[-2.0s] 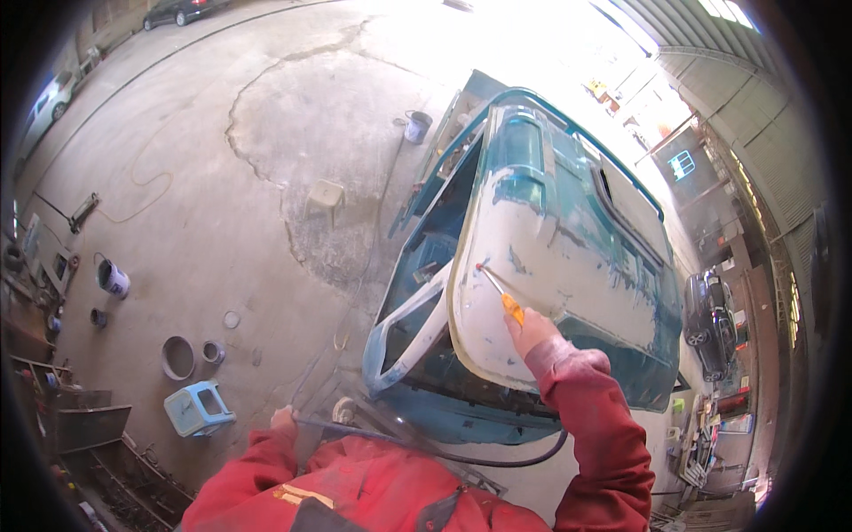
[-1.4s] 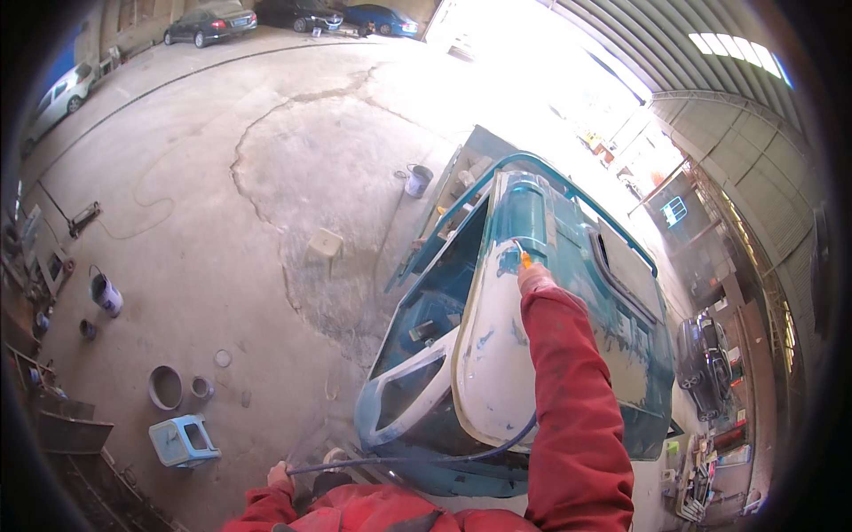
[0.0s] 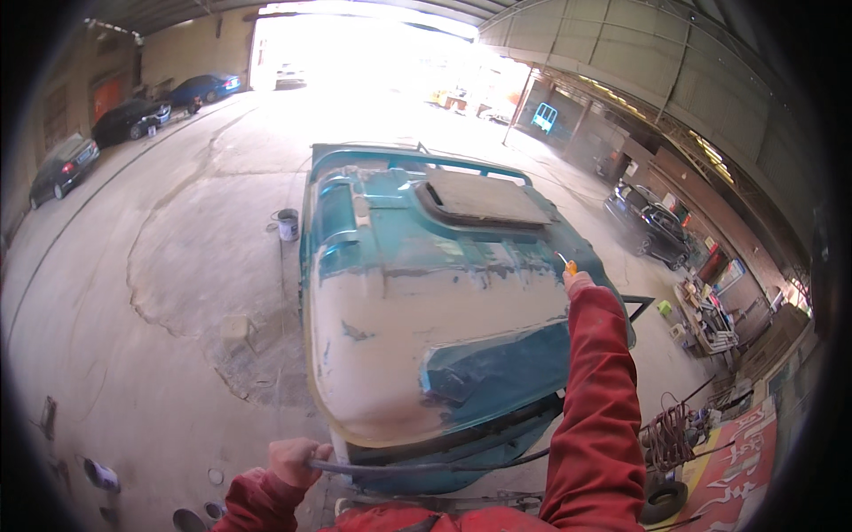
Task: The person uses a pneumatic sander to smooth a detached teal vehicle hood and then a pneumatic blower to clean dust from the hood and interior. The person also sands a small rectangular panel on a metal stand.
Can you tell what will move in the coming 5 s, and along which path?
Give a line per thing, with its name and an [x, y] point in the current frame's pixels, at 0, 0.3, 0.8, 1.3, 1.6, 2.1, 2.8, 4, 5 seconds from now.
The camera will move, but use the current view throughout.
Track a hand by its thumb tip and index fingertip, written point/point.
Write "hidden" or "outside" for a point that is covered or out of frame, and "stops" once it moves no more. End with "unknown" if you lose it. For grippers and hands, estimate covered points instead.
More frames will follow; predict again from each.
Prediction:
orange air blow gun: [570, 267] [610, 283] [578, 275] [459, 245] [421, 239] [549, 237] [503, 242] [551, 272] [485, 308]
black air hose: [426, 468] [472, 458] [483, 435] [456, 426] [441, 419] [449, 429] [464, 431] [476, 434] [471, 446]
left hand: [326, 450]/[316, 457] [392, 440]/[383, 442] [408, 397]/[404, 381] [409, 396]/[406, 378] [409, 397]/[408, 378] [410, 398]/[409, 377] [412, 396]/[407, 381] [399, 399]/[391, 378] [398, 391]/[394, 376]
right hand: [561, 267]/[571, 277] [603, 282]/[611, 293] [569, 277]/[576, 288] [454, 250]/[465, 261] [415, 242]/[432, 252] [539, 238]/[547, 250] [496, 245]/[503, 258] [549, 273]/[552, 286] [487, 316]/[489, 321]

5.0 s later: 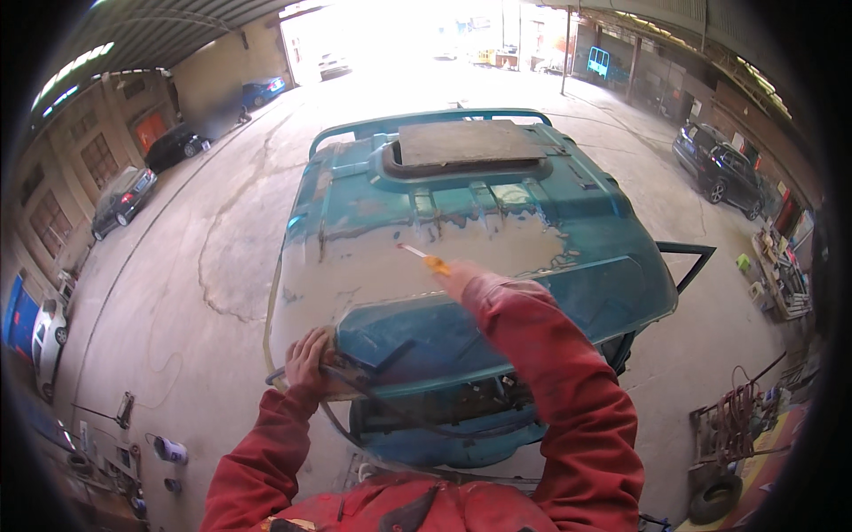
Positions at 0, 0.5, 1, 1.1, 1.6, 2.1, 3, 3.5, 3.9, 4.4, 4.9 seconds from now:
orange air blow gun: [435, 265] [537, 241] [616, 250] [643, 260] [507, 245] [477, 258] [531, 372] [456, 430] [423, 447] [579, 395] [656, 358]
black air hose: [406, 420] [426, 421] [463, 423] [467, 427] [439, 431] [426, 441] [369, 507] [376, 513] [380, 509] [414, 514] [464, 493]
left hand: [330, 352]/[325, 336] [330, 350]/[325, 336] [327, 351]/[324, 337] [328, 350]/[324, 337] [330, 349]/[326, 336] [339, 353]/[333, 336] [293, 444]/[289, 450] [317, 466]/[310, 472] [314, 470]/[307, 475] [319, 476]/[313, 478] [340, 469]/[331, 472]
right hand: [432, 273]/[447, 279] [523, 246]/[534, 252] [608, 250]/[610, 271] [633, 258]/[632, 277] [499, 253]/[513, 265] [466, 269]/[485, 279] [520, 379]/[530, 404] [442, 439]/[466, 448] [414, 461]/[443, 463] [564, 403]/[581, 416] [645, 360]/[655, 375]

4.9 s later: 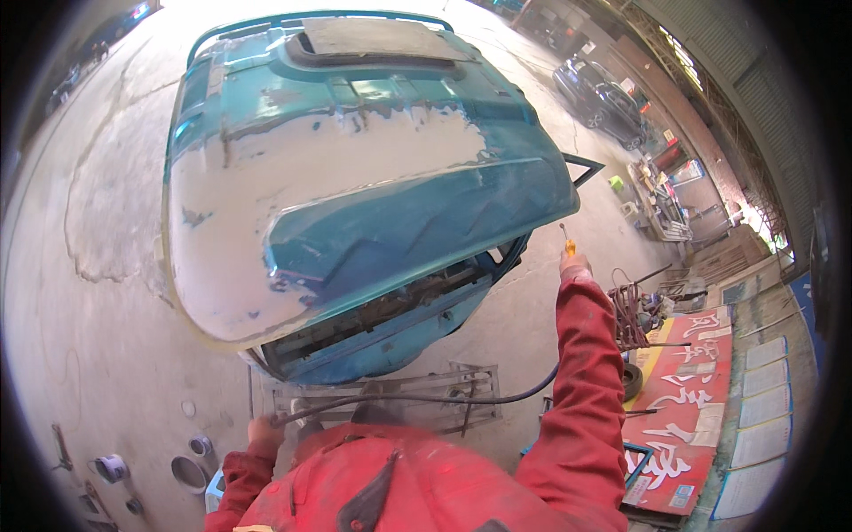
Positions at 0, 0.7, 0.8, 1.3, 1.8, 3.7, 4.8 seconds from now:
orange air blow gun: [570, 249] [573, 255] [556, 273] [353, 363] [232, 284] [351, 403] [343, 363]
black air hose: [426, 398] [420, 401] [413, 415] [329, 440] [317, 441] [291, 449] [303, 457]
left hand: [285, 415]/[277, 422] [298, 434]/[292, 435] [296, 426]/[289, 433] [260, 440]/[256, 449] [259, 461]/[259, 468] [239, 446]/[234, 454] [234, 466]/[229, 478]
right hand: [560, 250]/[569, 264] [565, 257]/[566, 275] [548, 279]/[551, 292] [355, 377]/[376, 368] [230, 303]/[256, 291] [346, 419]/[359, 415] [337, 374]/[347, 374]

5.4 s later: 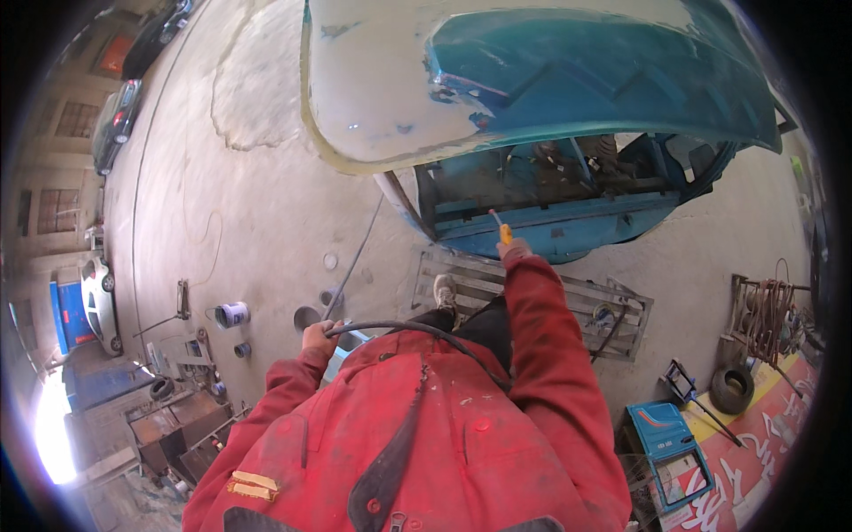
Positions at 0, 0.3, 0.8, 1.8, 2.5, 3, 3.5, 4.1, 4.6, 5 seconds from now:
orange air blow gun: [506, 234] [586, 233] [591, 228] [558, 211] [567, 161] [533, 163] [600, 142] [634, 156] [616, 160] [645, 181]
black air hose: [423, 329] [433, 328] [436, 325] [443, 325] [436, 318] [423, 314] [434, 317] [457, 305] [460, 307] [474, 303]
left hand: [342, 324]/[332, 336] [338, 317]/[330, 327] [338, 308]/[332, 316] [343, 313]/[339, 315] [330, 307]/[328, 309] [330, 306]/[329, 308] [333, 313]/[330, 315] [346, 316]/[341, 316] [355, 314]/[346, 314] [353, 314]/[345, 313]
right hand: [496, 243]/[508, 248] [568, 237]/[575, 246] [575, 235]/[582, 241] [543, 220]/[552, 227] [564, 164]/[570, 173] [521, 170]/[524, 177] [579, 143]/[582, 153] [619, 152]/[616, 163] [599, 163]/[604, 171] [633, 188]/[633, 192]

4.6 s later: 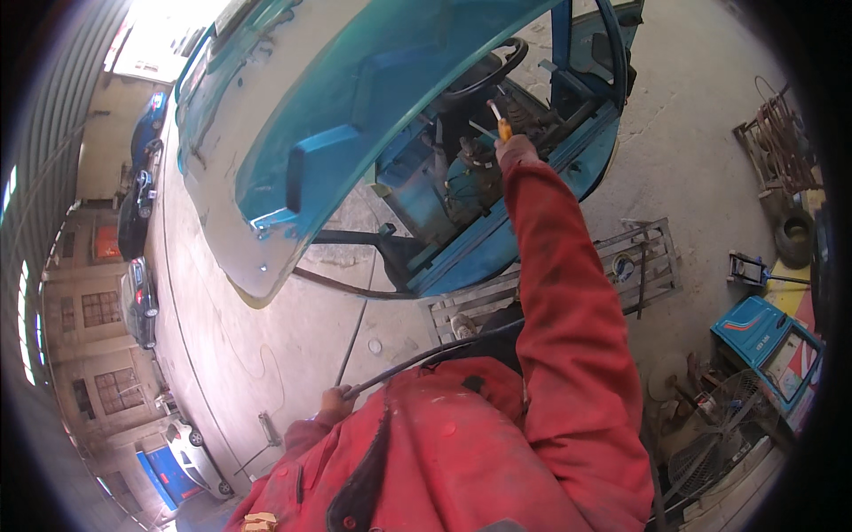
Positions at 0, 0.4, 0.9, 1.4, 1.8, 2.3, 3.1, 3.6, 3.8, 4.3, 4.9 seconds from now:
orange air blow gun: [505, 129] [551, 124] [619, 140] [594, 184] [544, 256] [558, 301] [499, 282] [460, 289] [499, 225] [501, 205] [545, 130]
black air hose: [429, 354] [440, 344] [461, 325] [461, 342] [455, 348] [455, 362] [447, 367] [444, 367] [441, 362] [444, 355] [465, 331]
left hand: [358, 393]/[353, 395] [358, 393]/[354, 394] [361, 389]/[358, 390] [359, 391]/[356, 394] [363, 390]/[355, 392] [360, 392]/[353, 398] [360, 393]/[358, 394] [366, 392]/[360, 400] [367, 394]/[360, 403] [369, 395]/[367, 397] [383, 384]/[380, 384]
right hand: [489, 146]/[504, 147] [543, 141]/[548, 143] [603, 142]/[612, 154] [581, 191]/[594, 198] [536, 268]/[549, 268] [547, 319]/[557, 318] [499, 296]/[511, 292] [467, 298]/[478, 295] [494, 241]/[504, 244] [499, 223]/[509, 223] [531, 140]/[546, 148]

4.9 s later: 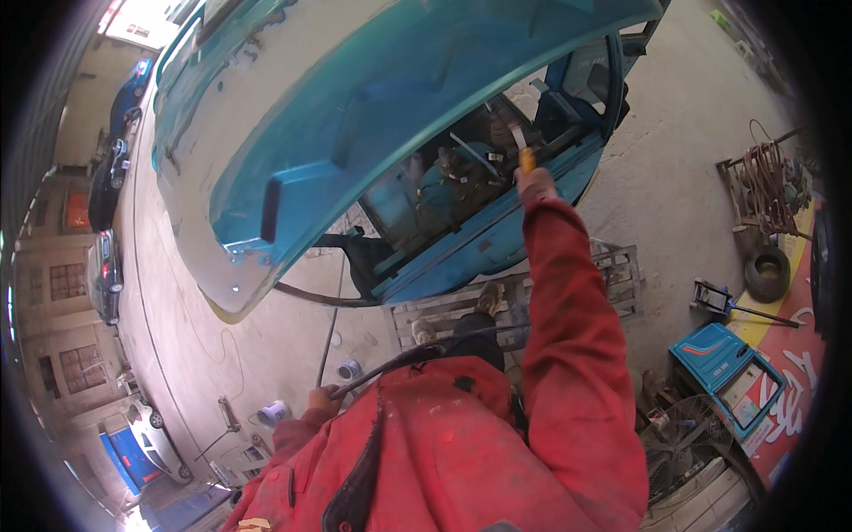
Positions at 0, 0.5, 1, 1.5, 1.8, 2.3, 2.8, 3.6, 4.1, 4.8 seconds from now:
orange air blow gun: [527, 160] [568, 148] [624, 176] [576, 130] [653, 113] [610, 148] [242, 277] [280, 379] [328, 401] [393, 412]
black air hose: [426, 350] [438, 343] [458, 338] [456, 337] [468, 322] [417, 323] [331, 366] [334, 417] [354, 426] [377, 438]
left hand: [345, 392]/[342, 391] [360, 386]/[354, 387] [371, 371]/[363, 373] [377, 362]/[371, 366] [366, 369]/[364, 373] [364, 366]/[362, 366] [365, 377]/[364, 374] [328, 426]/[351, 417] [354, 435]/[366, 425] [394, 445]/[387, 441]
right hand: [512, 168]/[526, 177] [553, 153]/[562, 167] [602, 183]/[604, 190] [556, 146]/[574, 147] [638, 114]/[640, 134] [585, 146]/[574, 127] [228, 273]/[233, 253] [303, 389]/[274, 373] [345, 388]/[316, 388] [418, 430]/[379, 411]

